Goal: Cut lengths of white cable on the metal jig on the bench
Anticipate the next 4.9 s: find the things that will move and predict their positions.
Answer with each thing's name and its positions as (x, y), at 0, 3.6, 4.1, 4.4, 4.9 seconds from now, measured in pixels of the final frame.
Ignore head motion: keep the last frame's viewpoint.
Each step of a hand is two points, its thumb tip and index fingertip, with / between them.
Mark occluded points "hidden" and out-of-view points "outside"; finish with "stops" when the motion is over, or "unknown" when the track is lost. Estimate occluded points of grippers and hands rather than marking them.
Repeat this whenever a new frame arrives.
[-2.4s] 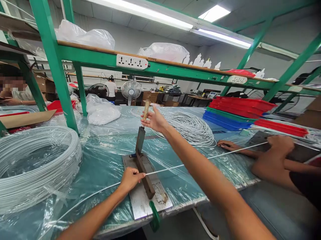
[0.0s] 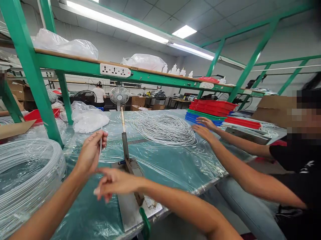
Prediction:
white cable strand: (101, 145) (125, 187) (132, 185) (134, 184) (135, 181)
right hand: (95, 193)/(87, 175) (102, 198)/(81, 213) unknown

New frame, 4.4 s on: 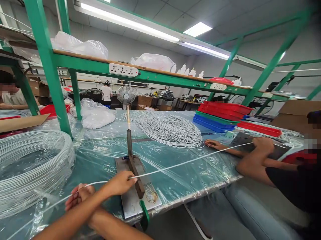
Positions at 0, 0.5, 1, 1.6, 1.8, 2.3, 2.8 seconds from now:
white cable strand: (136, 177) (137, 175) (136, 175) (136, 175) (136, 175) (136, 175) (116, 142)
cutter lever with wooden handle: (129, 126) (128, 124) (130, 123) (155, 177) (157, 179) (156, 187) (149, 146)
left hand: (135, 178)/(135, 180) (136, 176)/(134, 183) (134, 174)/(133, 180) (134, 175)/(132, 181) (134, 174)/(132, 181) (134, 175)/(132, 181) (116, 143)/(119, 148)
right hand: (81, 183)/(64, 194) (129, 120)/(126, 118) (132, 105)/(128, 111) (161, 192)/(155, 172) (160, 197)/(156, 180) (157, 210)/(155, 191) (169, 131)/(157, 140)

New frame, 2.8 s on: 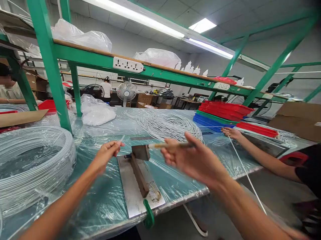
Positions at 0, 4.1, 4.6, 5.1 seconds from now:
white cable strand: (121, 141) (129, 173) (140, 172) (141, 173)
cutter lever with wooden handle: (156, 146) (132, 124) stops
left hand: (122, 142)/(124, 147) (125, 179)/(121, 178) (137, 172)/(135, 179) (138, 171)/(136, 181)

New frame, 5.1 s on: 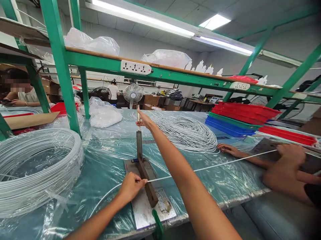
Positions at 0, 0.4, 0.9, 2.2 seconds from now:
white cable strand: (149, 181) (150, 182) (150, 182) (121, 188)
cutter lever with wooden handle: (139, 125) (149, 128) (175, 189) (166, 141)
left hand: (146, 179)/(144, 189) (148, 180)/(144, 190) (148, 180)/(142, 189) (142, 170)/(137, 179)
right hand: (138, 110)/(137, 113) (163, 105)/(150, 115) (187, 206)/(174, 187) (186, 123)/(165, 132)

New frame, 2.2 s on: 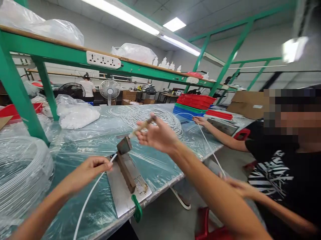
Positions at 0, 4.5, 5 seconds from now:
white cable strand: (94, 186) (119, 169) (100, 183)
cutter lever with wooden handle: (135, 132) (113, 122) (113, 122)
right hand: (149, 114)/(134, 124) (118, 168)/(113, 170) (60, 193)/(55, 205)

